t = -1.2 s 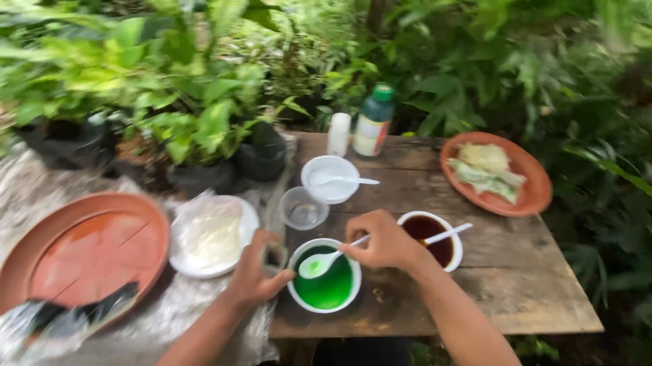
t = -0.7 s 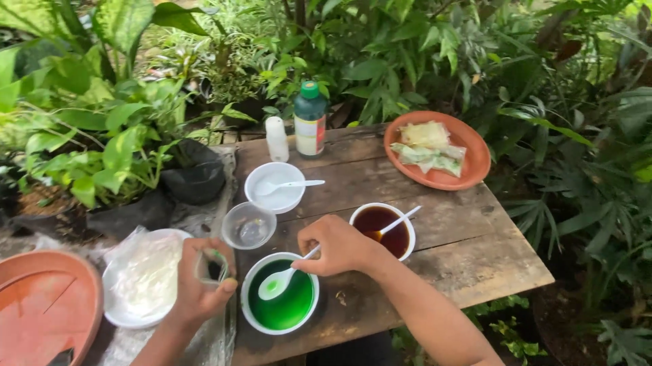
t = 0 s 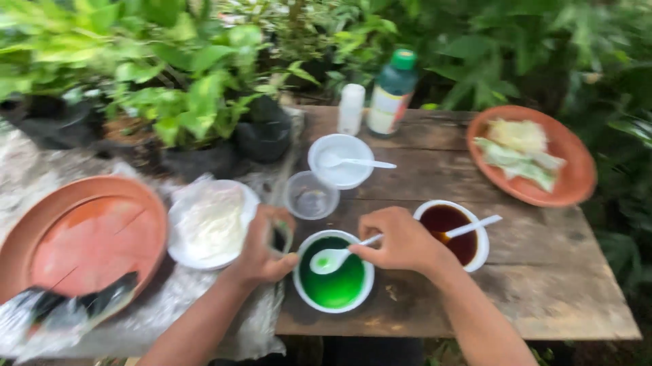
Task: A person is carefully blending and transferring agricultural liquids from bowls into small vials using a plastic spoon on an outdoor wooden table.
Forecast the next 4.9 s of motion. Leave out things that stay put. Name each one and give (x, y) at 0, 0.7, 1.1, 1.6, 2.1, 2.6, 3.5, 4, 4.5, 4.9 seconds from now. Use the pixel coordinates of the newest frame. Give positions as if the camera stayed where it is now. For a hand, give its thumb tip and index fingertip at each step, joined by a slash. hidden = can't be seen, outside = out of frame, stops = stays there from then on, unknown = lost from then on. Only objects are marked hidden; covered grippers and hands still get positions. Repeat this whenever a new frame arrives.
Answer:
white plastic spoon with green residue: (343, 253) (340, 251) (342, 248) (353, 222) (312, 235) (355, 254) (322, 292) stops
small clear plastic pouch of dark green liquid: (279, 238) (275, 234) (276, 232) (290, 238) (293, 243) (276, 237) (282, 284) (257, 307) (254, 348) outside
left hand: (294, 256)/(287, 228) (285, 252)/(279, 222) (295, 252)/(280, 223) (311, 259)/(292, 229) (311, 260)/(292, 226) (304, 256)/(279, 217) (258, 264)/(265, 261) (234, 285)/(240, 284) (238, 341)/(243, 329) outside
right hand: (351, 248)/(368, 244) (350, 244)/(364, 246) (353, 244)/(365, 244) (364, 220)/(381, 222) (314, 239)/(346, 242) (365, 261)/(378, 259) (294, 268)/(299, 271) (283, 281)/(285, 284) (265, 340)/(264, 344) outside

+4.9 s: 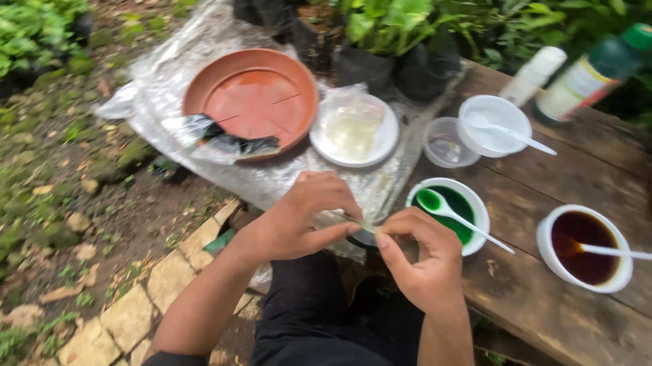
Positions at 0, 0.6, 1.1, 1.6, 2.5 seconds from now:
small clear plastic pouch of dark green liquid: (366, 234) (238, 91) (191, 93) stops
left hand: (361, 228)/(359, 226) (226, 87)/(230, 86) (172, 87)/(174, 87) (173, 90)/(162, 93) (318, 81)/(315, 97)
right hand: (379, 232)/(379, 241) (406, 249)/(406, 235) (432, 258)/(434, 247) (444, 255)/(448, 245) (540, 259)/(528, 269)

